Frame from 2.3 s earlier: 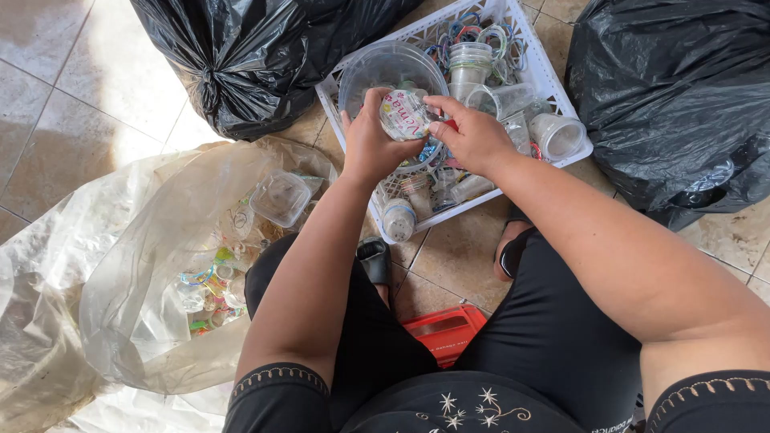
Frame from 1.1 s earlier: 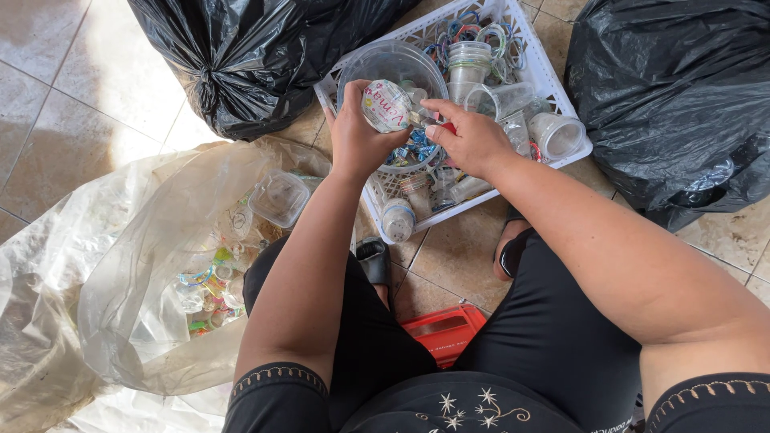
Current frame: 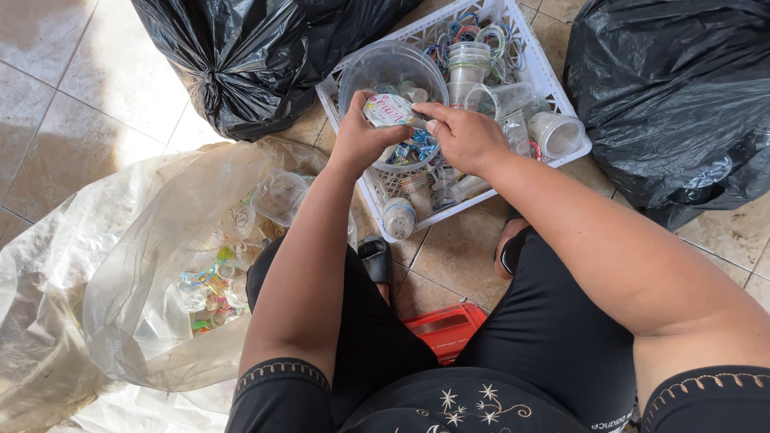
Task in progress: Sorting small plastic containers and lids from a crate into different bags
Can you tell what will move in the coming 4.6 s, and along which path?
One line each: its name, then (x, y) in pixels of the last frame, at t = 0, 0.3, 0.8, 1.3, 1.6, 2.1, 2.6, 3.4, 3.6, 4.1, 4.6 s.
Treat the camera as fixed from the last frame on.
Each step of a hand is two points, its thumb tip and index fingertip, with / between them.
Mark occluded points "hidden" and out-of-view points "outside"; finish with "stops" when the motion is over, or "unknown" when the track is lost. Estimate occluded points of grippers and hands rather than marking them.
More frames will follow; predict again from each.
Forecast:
printed film lid: (387, 109) (384, 107) (386, 110) (387, 110) (387, 111) (385, 115) (391, 117) (389, 126) (404, 95) (389, 94) (387, 97)
left hand: (414, 130)/(380, 99) (411, 130)/(380, 98) (412, 136)/(377, 95) (407, 136)/(375, 92) (408, 136)/(375, 93) (406, 141)/(377, 97) (410, 144)/(389, 105) (393, 155)/(389, 117) (401, 115)/(374, 97) (386, 117)/(379, 122) (381, 121)/(371, 121)

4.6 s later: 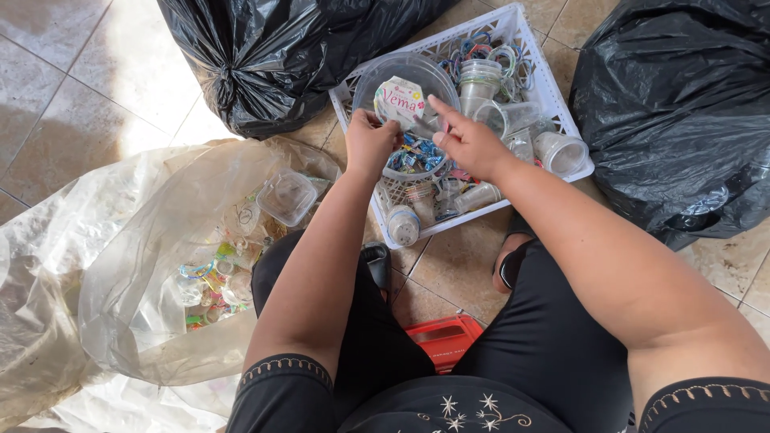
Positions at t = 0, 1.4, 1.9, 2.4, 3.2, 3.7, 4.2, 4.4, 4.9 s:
clear plastic cup: (402, 111) (406, 112) (403, 108) (402, 106) (407, 99) (371, 100) (396, 100) (401, 103) (401, 108)
printed film lid: (399, 100) (399, 100) (395, 98) (389, 100) (393, 116) (365, 133) (393, 103) (394, 105) (383, 110)
red utility knife: (446, 133) (441, 135) (442, 133) (451, 142) (463, 174) (467, 169) (459, 162) (462, 165) (453, 144)
left hand: (391, 123)/(381, 123) (399, 125)/(390, 124) (414, 117)/(389, 124) (384, 117)/(372, 115) (396, 114)/(385, 113) (348, 108)/(343, 100) (375, 113)/(369, 107) (381, 117)/(375, 110) (380, 114)/(375, 109)
right hand: (438, 135)/(428, 101) (436, 137)/(425, 107) (439, 132)/(422, 110) (447, 126)/(435, 108) (436, 137)/(424, 121) (437, 134)/(422, 118) (428, 141)/(439, 98) (432, 132)/(438, 102) (431, 127)/(435, 109)

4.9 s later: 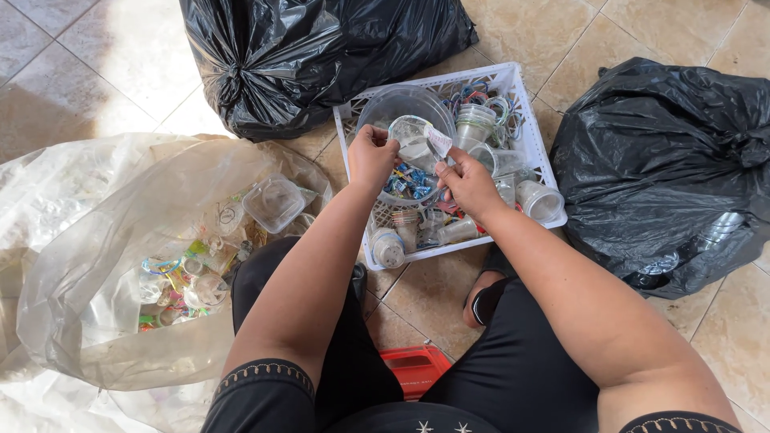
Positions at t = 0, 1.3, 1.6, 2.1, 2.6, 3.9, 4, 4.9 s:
clear plastic cup: (411, 142) (392, 119) (394, 120) (423, 139) (423, 141) (439, 123) (438, 123) (416, 176)
printed film lid: (438, 141) (430, 151) (423, 174) stops
red utility knife: (455, 184) (462, 201) (463, 198) (472, 159) (474, 158) (472, 186) (471, 187) (452, 182)
left hand: (391, 143)/(386, 138) (377, 128)/(372, 103) (376, 128)/(375, 104) (396, 141)/(405, 123) (392, 145)/(397, 135) (414, 125)/(404, 99) (410, 117)/(407, 101) (413, 140)/(414, 146)
right hand: (438, 164)/(442, 149) (438, 167)/(443, 155) (438, 162)/(442, 147) (431, 169)/(444, 136) (439, 166)/(449, 146) (456, 142)/(448, 159) (455, 141)/(445, 159) (439, 152)/(429, 136)

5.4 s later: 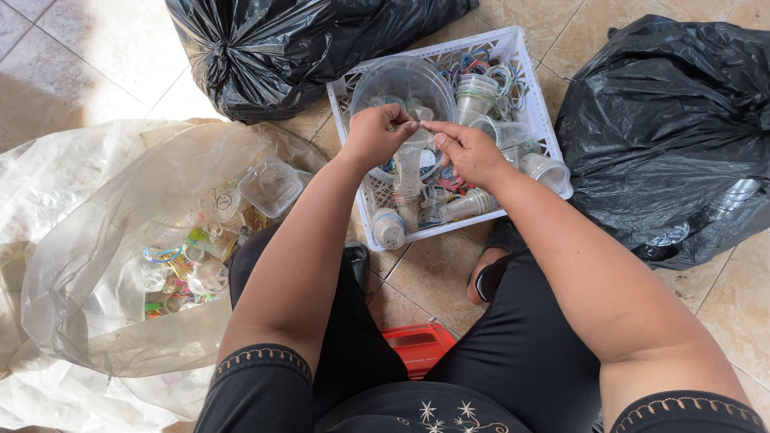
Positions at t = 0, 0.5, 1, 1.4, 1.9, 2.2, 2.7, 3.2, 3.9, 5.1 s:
clear plastic cup: (409, 162) (419, 149) (412, 147) (410, 147) (412, 157) (419, 152) (415, 144) (416, 139) (412, 135) (410, 138)
red utility knife: (455, 168) (467, 160) (466, 164) (465, 162) (459, 163) (462, 161) (468, 157) (473, 155) (471, 156) (467, 161)
left hand: (410, 128)/(407, 129) (415, 122)/(412, 125) (401, 111)/(403, 119) (400, 112)/(402, 120) (411, 123)/(411, 132) (417, 118)/(412, 127) (402, 107)/(404, 119) (400, 102)/(402, 112) stops
right hand: (440, 137)/(426, 125) (461, 122)/(453, 109) (439, 124)/(428, 105) (442, 125)/(428, 113) (438, 132)/(424, 122) (455, 116)/(443, 107) (450, 119)/(436, 106) (457, 114)/(445, 103) (454, 116)/(440, 105) (446, 118)/(432, 100)

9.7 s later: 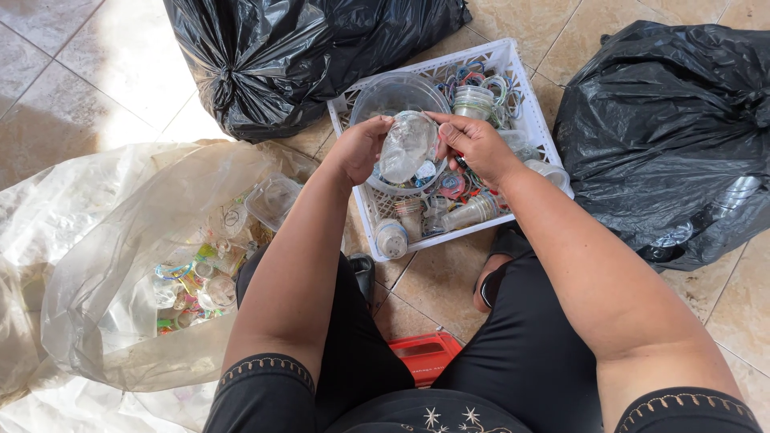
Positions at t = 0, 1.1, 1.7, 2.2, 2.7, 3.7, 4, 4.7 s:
clear plastic cup: (407, 147) (404, 139) (418, 140) (406, 123) (416, 138) (412, 174) (397, 210) (386, 195)
red utility knife: (466, 165) (465, 166) (473, 166) (478, 139) (459, 143) (461, 153) (419, 187) (431, 192)
left hand: (391, 121)/(396, 122) (389, 106)/(394, 112) (399, 107)/(401, 114) (378, 107)/(382, 111) (386, 124)/(385, 130) (359, 115)/(363, 128) (341, 157)/(330, 153) (367, 205)/(367, 205)
right hand: (443, 123)/(429, 112) (442, 125)/(431, 108) (464, 115)/(455, 105) (449, 131)/(452, 110) (418, 163)/(429, 120) (432, 182)/(431, 151) (403, 218)/(409, 187) (409, 171)/(410, 168)

